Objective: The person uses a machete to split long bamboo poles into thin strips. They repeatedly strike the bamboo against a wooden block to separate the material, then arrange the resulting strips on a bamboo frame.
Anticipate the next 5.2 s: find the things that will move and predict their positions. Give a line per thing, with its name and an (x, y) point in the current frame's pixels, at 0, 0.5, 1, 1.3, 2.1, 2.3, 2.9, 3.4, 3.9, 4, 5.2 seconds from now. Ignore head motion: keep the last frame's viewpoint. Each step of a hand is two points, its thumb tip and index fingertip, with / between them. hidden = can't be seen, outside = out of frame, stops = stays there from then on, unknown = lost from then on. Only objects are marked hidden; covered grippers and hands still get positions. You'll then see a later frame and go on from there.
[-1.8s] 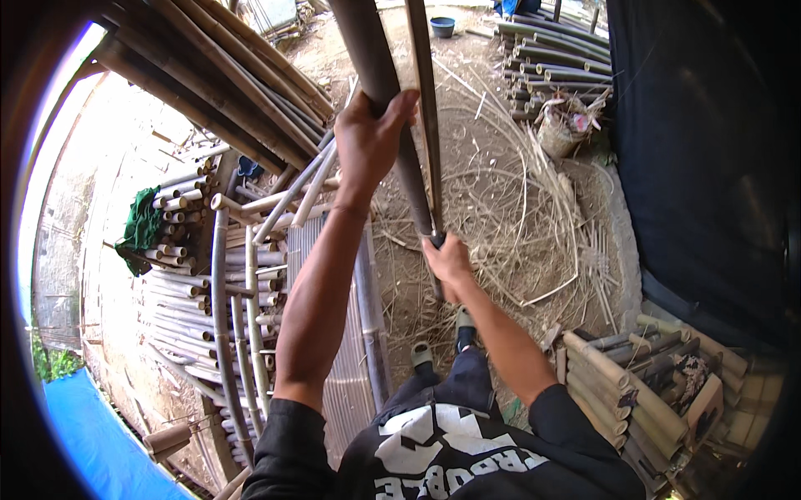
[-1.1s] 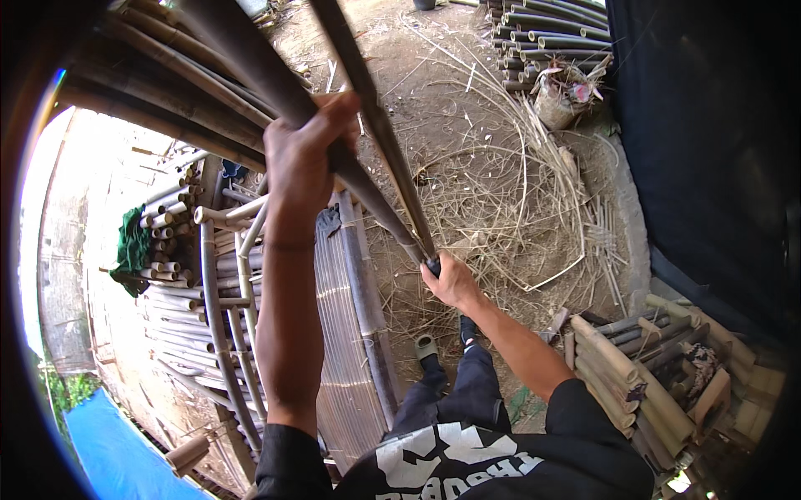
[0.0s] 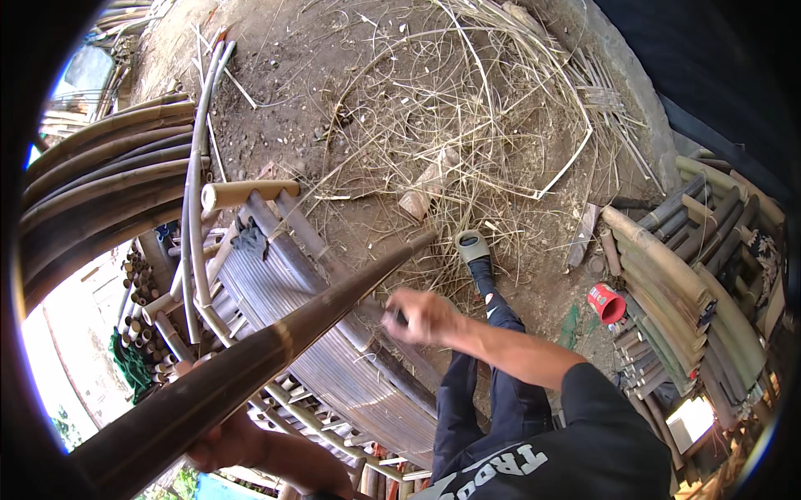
machete with wooden handle: (379, 312) (427, 269) (469, 310) (225, 197) hidden hidden hidden hidden hidden hidden hidden
long dark bamboo slat: (269, 350) (276, 345) (246, 352) (91, 332) hidden hidden hidden hidden hidden hidden hidden
thin bamboo strip: hidden (290, 359) (258, 369) (169, 308) (159, 443) (197, 333) hidden hidden hidden hidden hidden
left hand: (192, 444)/(174, 397) (179, 410)/(173, 378) (209, 395)/(209, 384) (253, 366)/(233, 339) outside/(139, 482) (172, 371)/(178, 349) unknown
right hand: (398, 310)/(409, 299) (452, 292)/(457, 287) (486, 343)/(488, 340) (354, 402)/(321, 313) unknown

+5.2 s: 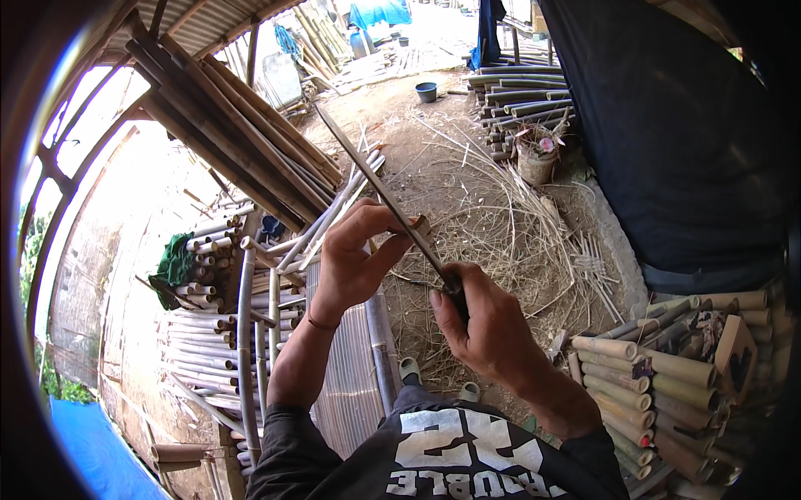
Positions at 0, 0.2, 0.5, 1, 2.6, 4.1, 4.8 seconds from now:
machete with wooden handle: (394, 206) (391, 177) (414, 202) (413, 168) (334, 28) (422, 157) (476, 188)
long dark bamboo slat: (418, 229) (413, 213) (395, 212) (407, 173) (385, 73) (382, 94) (456, 126)
thin bamboo strip: hidden hidden hidden hidden hidden (393, 90) (476, 120)
left hand: (410, 241)/(405, 223) (392, 225)/(392, 200) (445, 118)/(441, 110) (368, 67)/(400, 82) (347, 10)/outside (387, 56)/(396, 58) (482, 105)/(479, 112)
right hand: (436, 298)/(451, 282) (437, 272)/(449, 265) (415, 236)/(433, 240) (425, 206)/(443, 207) (342, 38)/(371, 47) (412, 169)/(430, 172) (466, 183)/(474, 194)

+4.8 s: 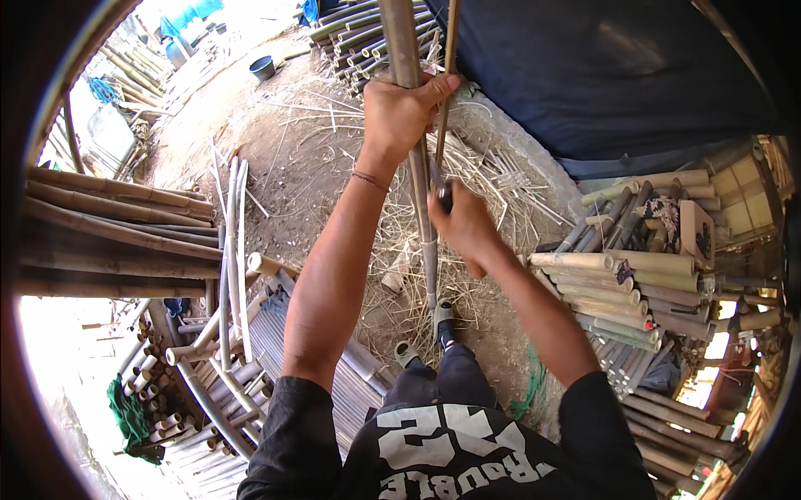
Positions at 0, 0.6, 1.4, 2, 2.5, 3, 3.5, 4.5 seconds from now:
machete with wooden handle: (444, 197) (410, 225) (430, 251) (435, 273) (424, 285) (412, 279) (402, 295) (461, 233)
long dark bamboo slat: (411, 125) (398, 114) (389, 162) (380, 179) (368, 182) (363, 193) (347, 254) (224, 446)
thin bamboo strip: (444, 106) (418, 122) (405, 156) (396, 183) (365, 188) (334, 197) (320, 283) (255, 457)
left hand: (454, 82)/(442, 92) (417, 108)/(414, 119) (404, 176)/(398, 173) (401, 171)/(399, 175) (380, 167)/(379, 171) (366, 173)/(362, 176) (317, 236)/(319, 238) outside
right hand: (431, 196)/(442, 204) (402, 222)/(408, 228) (430, 260)/(441, 260) (436, 270)/(445, 266) (424, 285)/(430, 284) (401, 293)/(409, 302) (414, 314)/(421, 312) (451, 243)/(455, 242)

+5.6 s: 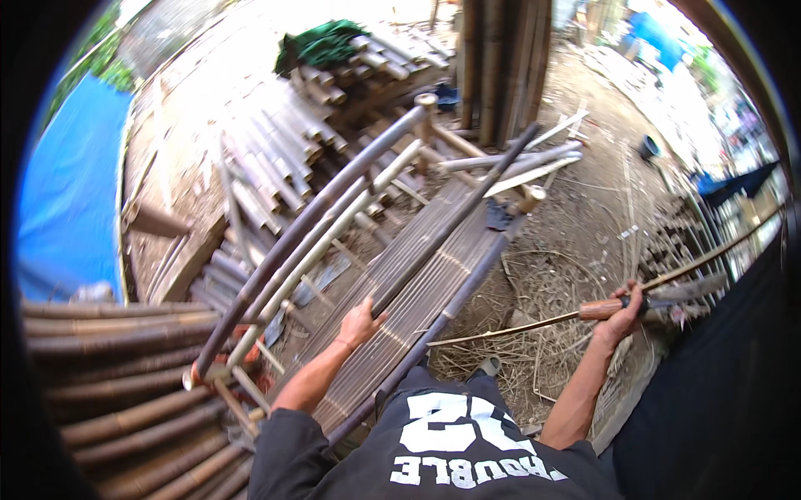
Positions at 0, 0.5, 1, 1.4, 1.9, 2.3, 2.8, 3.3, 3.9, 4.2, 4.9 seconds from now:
machete with wooden handle: (663, 296) (605, 331) (618, 399) (611, 433) (640, 406) (649, 376) (651, 363) (656, 356) (635, 363) (641, 373) (551, 429)
long dark bamboo slat: (613, 306) (574, 237) (644, 311) (698, 395) (692, 424) (699, 411) (697, 411) (693, 403) (698, 395) (668, 322) (671, 332)
thin bamboo strip: (419, 262) (444, 281) stops
left hand: (387, 315)/(371, 305) outside unknown
right hand: (636, 287)/(630, 282) (563, 363)/(570, 354) (591, 413)/(607, 403) (583, 453)/(593, 444) (618, 450)/(625, 437) (629, 424)/(626, 421) (631, 407)/(629, 406) (636, 398)/(630, 399) (621, 396)/(617, 398) (623, 401)/(614, 403) (545, 432)/(539, 436)

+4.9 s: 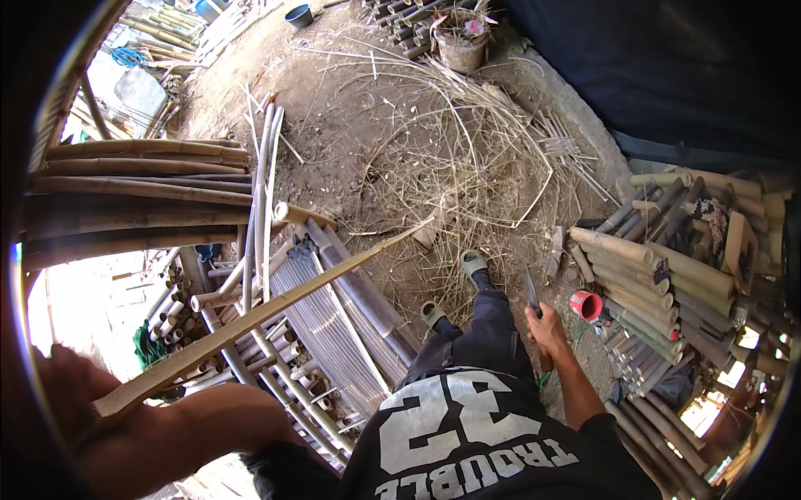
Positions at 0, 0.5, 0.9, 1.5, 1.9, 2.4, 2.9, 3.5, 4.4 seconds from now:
machete with wooden handle: (532, 297) (388, 233) (403, 201) (454, 220) (431, 224) (423, 225) (429, 207) (438, 161) (352, 398)
long dark bamboo slat: (350, 248) (396, 189) (416, 163) (404, 157) (411, 191) (405, 211) (400, 194) (413, 247) (346, 362)
right hand: (529, 310)/(532, 316) (445, 251)/(450, 249) (438, 227)/(448, 230) (472, 235)/(478, 241) (439, 231)/(445, 234) (429, 230)/(434, 232) (439, 225)/(437, 223) (421, 193)/(421, 202) (393, 402)/(406, 367)

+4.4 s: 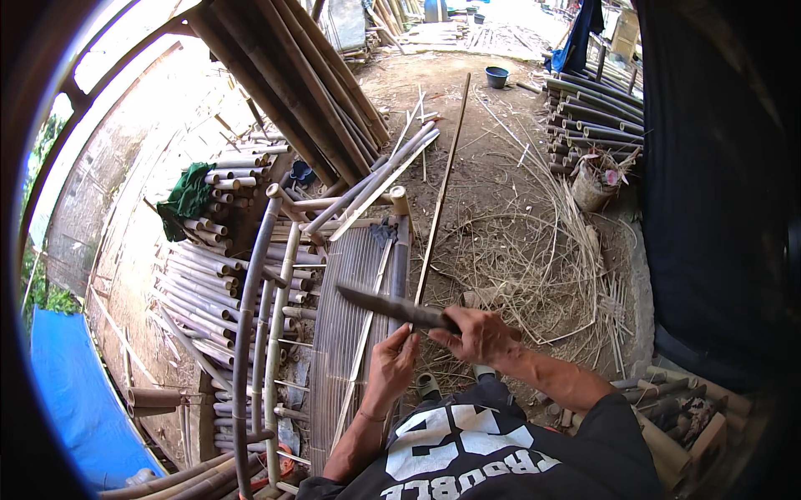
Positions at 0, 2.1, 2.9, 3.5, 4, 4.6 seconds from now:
machete with wooden handle: (400, 310) (473, 277) (505, 227) (502, 240) (548, 177) (528, 215)
long dark bamboo slat: (422, 281) (495, 251) (513, 266) (515, 259) (529, 248) (517, 252)
left hand: (417, 336)/(423, 332) (478, 310)/(483, 300) (489, 348)/(491, 329) (484, 364)/(485, 343) (465, 399)/(471, 380) (448, 406)/(449, 390)
right hand: (434, 330)/(456, 319) (514, 288)/(519, 268) (525, 265)/(535, 264) (538, 271)/(544, 262) (573, 208)/(578, 213) (562, 238)/(566, 239)

